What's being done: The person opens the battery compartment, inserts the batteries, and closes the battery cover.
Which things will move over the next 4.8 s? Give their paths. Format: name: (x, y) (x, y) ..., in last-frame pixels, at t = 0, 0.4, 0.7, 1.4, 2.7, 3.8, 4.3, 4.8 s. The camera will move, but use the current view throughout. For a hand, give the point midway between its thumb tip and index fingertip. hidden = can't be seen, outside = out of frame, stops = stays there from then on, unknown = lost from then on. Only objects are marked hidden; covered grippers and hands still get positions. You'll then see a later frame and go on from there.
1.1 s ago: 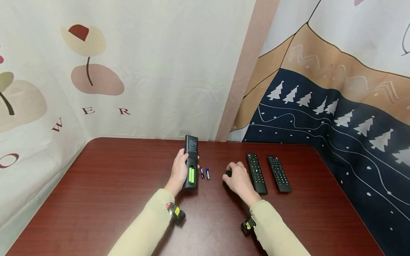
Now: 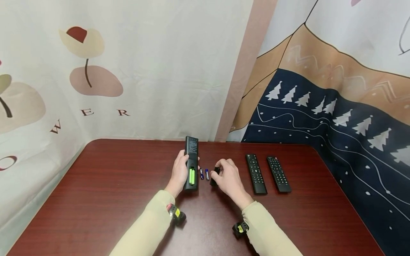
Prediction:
black battery cover of the white-button remote: (215, 177) (211, 177) (207, 177) (202, 176) (197, 176) (194, 176) (191, 177) (186, 178)
right hand: (208, 171) (205, 171) (202, 171) (195, 171) (190, 170) (189, 172) (187, 174) (194, 174)

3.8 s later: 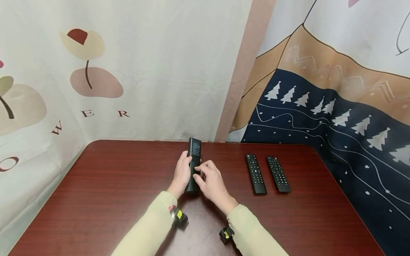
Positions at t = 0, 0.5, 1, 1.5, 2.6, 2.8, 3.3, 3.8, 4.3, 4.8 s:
black remote with white buttons: (194, 165) (191, 166) (187, 167) (183, 165) (166, 165) (163, 166) (156, 168) (149, 169) (144, 170) (142, 171)
black battery cover of the white-button remote: (194, 176) (191, 177) (186, 178) (181, 177) hidden hidden hidden hidden hidden hidden
left hand: (187, 154) (184, 156) (180, 156) (176, 154) (161, 156) (159, 156) (152, 159) (146, 160) (142, 161) (140, 162)
right hand: (189, 172) (187, 174) (194, 174) (204, 171) (233, 168) (240, 167) (250, 167) (261, 167) (270, 170) (272, 170)

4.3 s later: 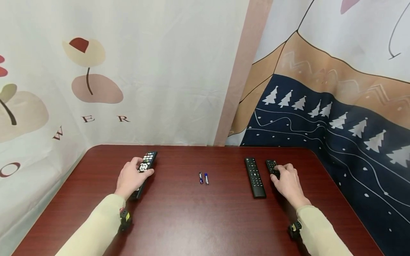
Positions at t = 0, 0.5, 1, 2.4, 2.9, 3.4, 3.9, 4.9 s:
black remote with small dark buttons: (275, 172) (276, 174) (275, 173) (270, 171) (264, 168) (256, 168) (247, 169) (232, 168)
left hand: (142, 165) (139, 166) (139, 167) (138, 165) (143, 163) (152, 163) (165, 163) (188, 166)
right hand: (269, 173) (272, 173) (271, 174) (267, 171) (262, 167) (255, 166) (247, 164) (233, 165)

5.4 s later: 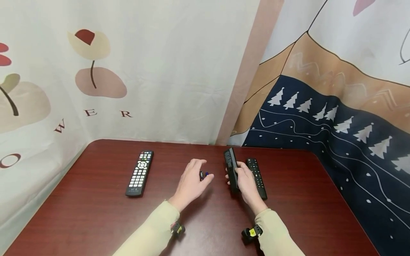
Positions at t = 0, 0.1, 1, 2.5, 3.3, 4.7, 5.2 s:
black battery cover of the dark-button remote: (233, 181) (232, 181) (227, 180) (225, 179) (221, 179) (197, 179) (194, 180)
left hand: (204, 168) (206, 169) (220, 173) (222, 180) (214, 173) (191, 169) (190, 170)

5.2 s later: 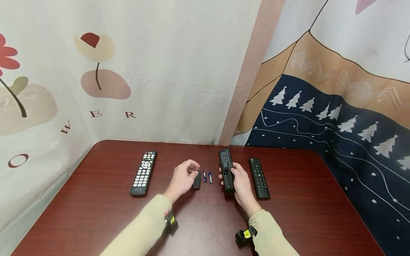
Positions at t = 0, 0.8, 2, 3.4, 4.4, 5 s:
blue and silver battery: (205, 176) (205, 176) (205, 176) (207, 176) (213, 176) (220, 177)
left hand: (192, 170) (191, 171) (201, 177) (203, 178) (210, 177) (216, 178)

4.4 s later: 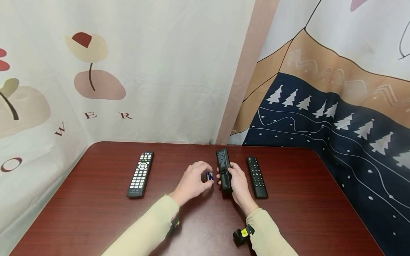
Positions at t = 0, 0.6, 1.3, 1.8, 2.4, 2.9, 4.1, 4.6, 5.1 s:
blue and silver battery: (211, 176) (218, 177) (223, 179) stops
left hand: (207, 177) (213, 178) (219, 181) (221, 183) (222, 183) (222, 183) (219, 177) stops

